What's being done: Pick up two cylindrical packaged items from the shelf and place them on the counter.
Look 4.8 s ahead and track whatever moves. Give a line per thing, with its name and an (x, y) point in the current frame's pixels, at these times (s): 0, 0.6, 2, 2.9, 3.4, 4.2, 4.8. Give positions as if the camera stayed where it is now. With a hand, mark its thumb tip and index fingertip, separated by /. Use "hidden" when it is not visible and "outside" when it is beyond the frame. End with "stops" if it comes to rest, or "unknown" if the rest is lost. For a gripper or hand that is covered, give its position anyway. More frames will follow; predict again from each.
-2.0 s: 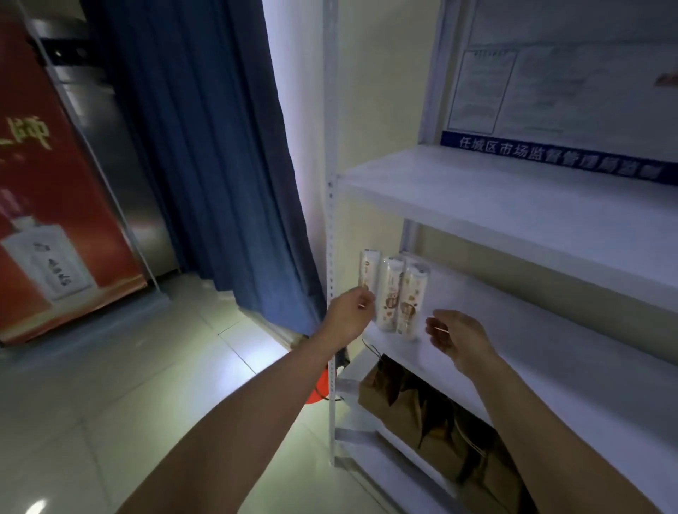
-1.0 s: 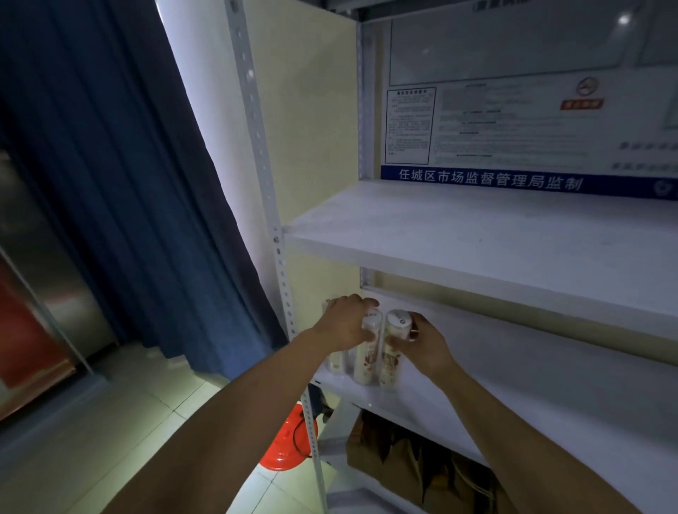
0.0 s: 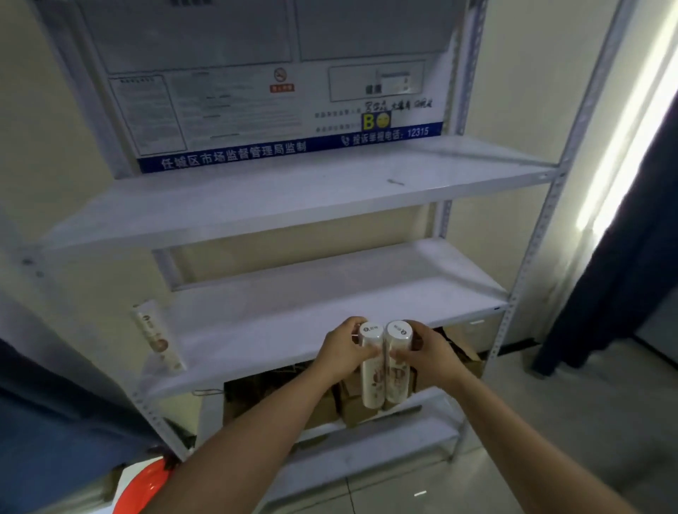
white cylindrical sleeve of paper cups: (372, 366) (576, 354) outside outside outside outside outside
white cylindrical sleeve of paper cups: (397, 362) (623, 356) outside outside outside outside outside
left hand: (379, 349)/(367, 320) (599, 348)/(577, 318) outside outside outside outside outside
right hand: (393, 351)/(393, 329) (614, 350)/(618, 326) outside outside outside outside outside

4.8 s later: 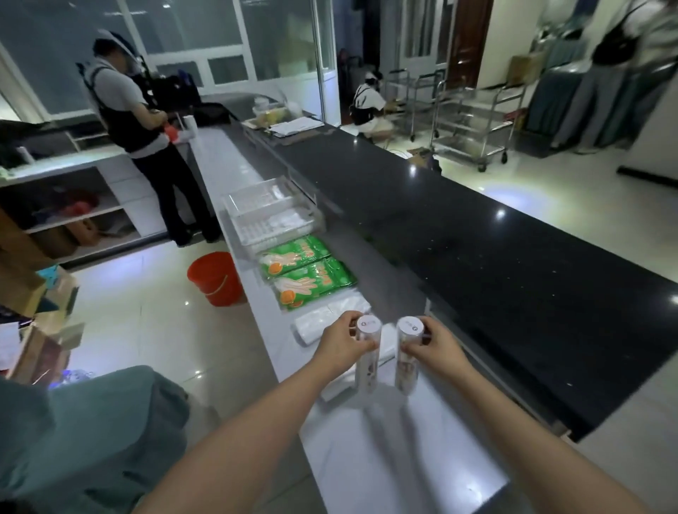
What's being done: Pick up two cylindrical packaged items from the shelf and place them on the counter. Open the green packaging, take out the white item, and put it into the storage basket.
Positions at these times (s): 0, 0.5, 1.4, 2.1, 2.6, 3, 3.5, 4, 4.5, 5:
white cylindrical sleeve of paper cups: (367, 355) (399, 373) (415, 420) (405, 429) stops
white cylindrical sleeve of paper cups: (408, 355) (428, 389) (418, 439) (407, 443) (407, 443) (407, 443) hidden hidden hidden hidden
left hand: (376, 345)/(365, 320) (398, 363)/(400, 337) (405, 420)/(415, 387) (406, 394)/(419, 366) (319, 296)/(328, 304) (253, 273)/(260, 281) (230, 264)/(238, 270) (248, 251)/(259, 249) (264, 269)/(280, 264) (263, 267)/(275, 267)
right hand: (403, 350)/(406, 328) (425, 381)/(441, 360) (411, 442)/(435, 420) (432, 394)/(459, 391) (364, 308)/(361, 315) (290, 291)/(283, 290) (261, 276)/(252, 277) (272, 258)/(266, 258) (270, 269)/(268, 269) (262, 268)/(257, 272)

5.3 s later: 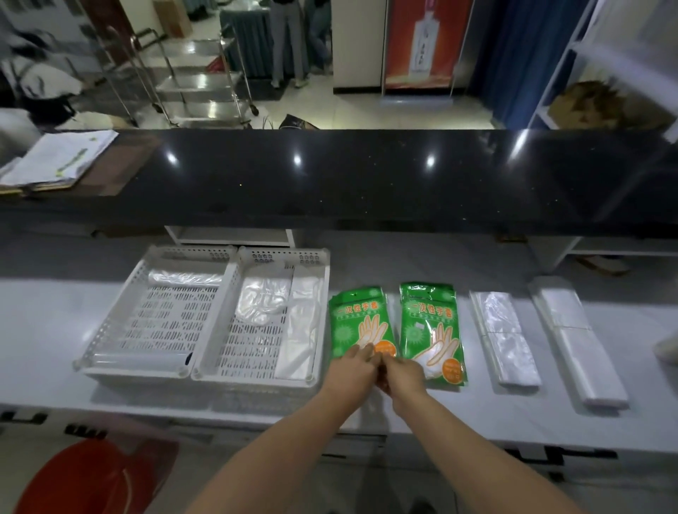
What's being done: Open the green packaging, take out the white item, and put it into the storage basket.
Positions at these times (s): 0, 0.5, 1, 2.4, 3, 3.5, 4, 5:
green disposable glove package: (362, 326) (369, 318) (382, 297) (376, 334) (377, 337) (374, 330) (375, 332) (394, 342)
white bundle of plastic gloves: hidden hidden hidden (382, 339) (383, 342) (381, 337) (389, 352) (435, 395)
left hand: (369, 374)/(374, 357) (383, 363)/(385, 341) (397, 344)/(410, 313) (386, 381)/(385, 352) (383, 348)/(378, 359) (388, 351)/(389, 349) (385, 357)/(392, 347) (389, 355)/(387, 334)
right hand: (382, 357)/(376, 369) (409, 346)/(405, 354) (418, 298)/(411, 292) (420, 401)/(409, 404) (414, 385)/(407, 392) (398, 375)/(393, 381) (402, 380)/(399, 384) (472, 432)/(474, 443)

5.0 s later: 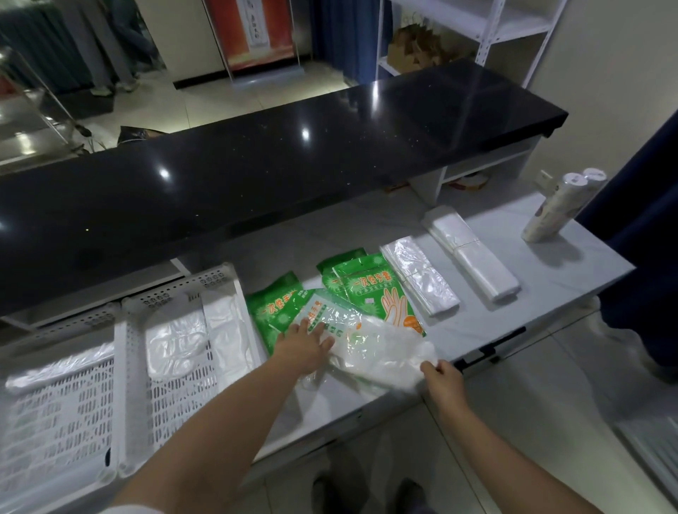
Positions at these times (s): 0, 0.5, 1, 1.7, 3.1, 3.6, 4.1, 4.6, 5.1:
green disposable glove package: (331, 324) (320, 324) (326, 323) (326, 323) (326, 323) (326, 323) (326, 323) (326, 323) (313, 327)
white bundle of plastic gloves: (383, 354) (382, 361) (392, 373) (398, 311) (167, 336) (162, 335) (162, 330) (155, 333) (166, 342)
left hand: (330, 339)/(322, 320) (358, 357)/(356, 331) (352, 357)/(359, 330) (370, 311)/(369, 315) (135, 343)/(136, 326) (158, 367)/(155, 333) (156, 366)/(161, 329) (172, 357)/(176, 330) (255, 345)/(266, 334)
right hand: (424, 370)/(428, 379) (387, 361)/(393, 357) (423, 388)/(420, 382) (410, 333)/(413, 323) (181, 342)/(194, 322) (172, 338)/(192, 309) (183, 359)/(172, 333) (196, 337)/(202, 330) (320, 315)/(327, 324)

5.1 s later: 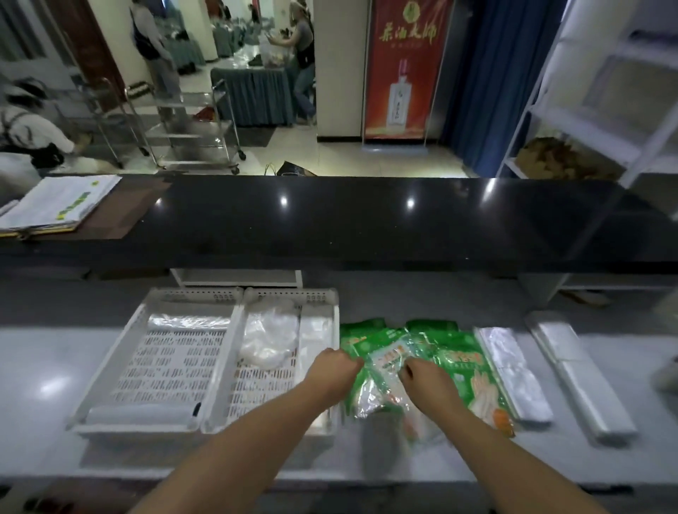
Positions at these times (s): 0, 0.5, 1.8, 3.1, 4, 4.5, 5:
green disposable glove package: (390, 376) (401, 381) (359, 270) (306, 216) stops
green disposable glove package: (362, 344) (362, 344) (362, 344) (362, 344) (362, 344) (362, 344) (369, 364)
left hand: (340, 369)/(351, 363) (411, 424)/(395, 413) (340, 313)/(334, 301) (307, 259)/(301, 241) (316, 270)/(318, 252) (356, 359)/(368, 347) (364, 415)/(368, 402)
right hand: (406, 367)/(411, 378) (439, 413)/(441, 388) (400, 301)/(402, 279) (311, 246)/(321, 230) (348, 271)/(348, 267) (397, 347)/(406, 356) (410, 419)/(397, 410)

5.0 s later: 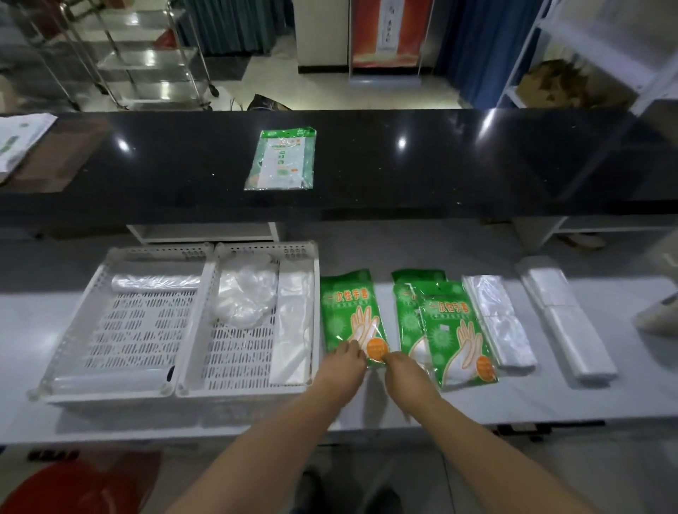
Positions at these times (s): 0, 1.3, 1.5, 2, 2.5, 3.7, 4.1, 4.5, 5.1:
green disposable glove package: (354, 317) (357, 290) (354, 306) (354, 309) (356, 313) (357, 313) stops
white bundle of plastic gloves: hidden hidden (357, 311) (359, 317) (360, 320) (365, 317) (372, 331) (396, 363) (402, 377)
left hand: (349, 369)/(353, 356) (328, 315)/(345, 287) (325, 327)/(334, 299) (367, 352)/(362, 332) (365, 367)/(365, 341) (361, 331)/(361, 326) (351, 334)/(372, 317) (358, 344)/(375, 326) (373, 355)/(383, 335)
right hand: (394, 371)/(382, 363) (374, 347)/(372, 335) (360, 369)/(361, 358) (381, 373)/(379, 367) (395, 398)/(388, 389) (370, 348)/(372, 348) (378, 363)/(376, 368) (415, 397)/(411, 400) (401, 393)/(406, 391)

